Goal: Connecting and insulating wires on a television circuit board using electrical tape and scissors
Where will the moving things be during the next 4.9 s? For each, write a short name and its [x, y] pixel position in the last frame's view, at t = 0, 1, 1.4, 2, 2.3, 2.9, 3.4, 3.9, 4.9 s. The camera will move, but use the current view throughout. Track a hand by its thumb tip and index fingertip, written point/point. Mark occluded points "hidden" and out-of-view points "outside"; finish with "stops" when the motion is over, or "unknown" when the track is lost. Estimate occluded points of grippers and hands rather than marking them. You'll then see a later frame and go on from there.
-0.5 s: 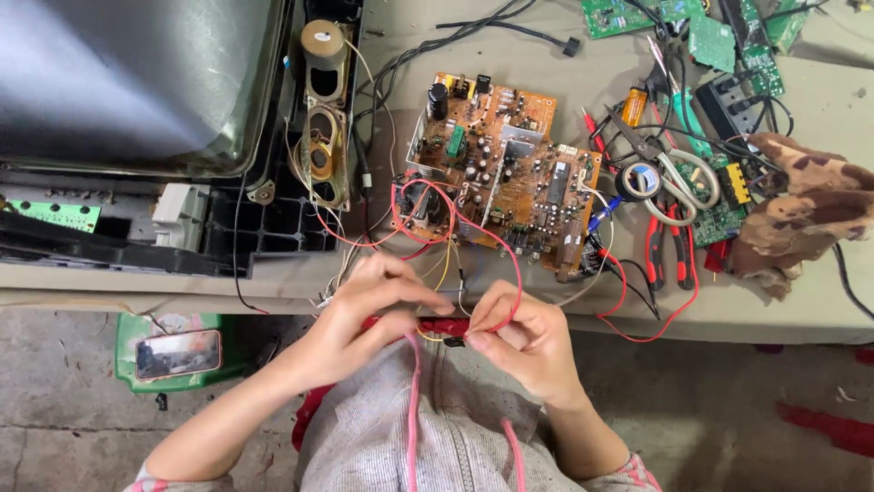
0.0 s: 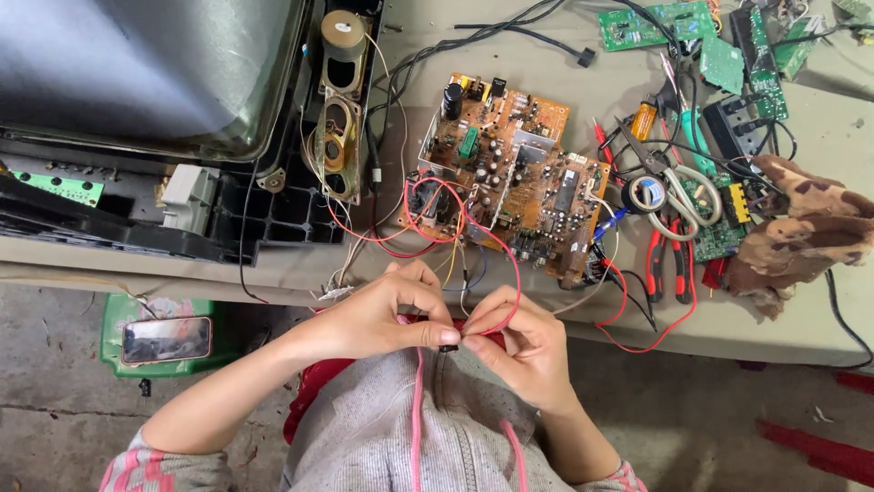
red wire: [513, 262] [531, 259] [530, 259] [528, 260] [531, 255] [516, 256] [521, 253] [513, 258] [547, 260]
thin yellow wire: [448, 273] [452, 274] [454, 273] [431, 280] [445, 274] [445, 266] [417, 278] [449, 258] [481, 272]
piece of black electrical tape: [448, 346] [464, 325] [466, 329] [462, 316] [462, 320] [455, 319] [461, 315] [450, 323] [477, 313]
left hand: [459, 340]/[440, 348] [461, 329]/[453, 319] [464, 331]/[458, 323] [448, 322]/[449, 317] [460, 338]/[454, 239] [454, 335]/[451, 260] [448, 362]/[447, 353] [447, 318]/[445, 284] [468, 319]/[468, 320]
right hand: [461, 341]/[464, 335] [473, 318]/[487, 335] [472, 326]/[484, 336] [470, 315]/[482, 333] [471, 319]/[473, 318] [461, 323]/[465, 320] [466, 311]/[476, 328] [466, 318]/[461, 317] [480, 313]/[486, 308]

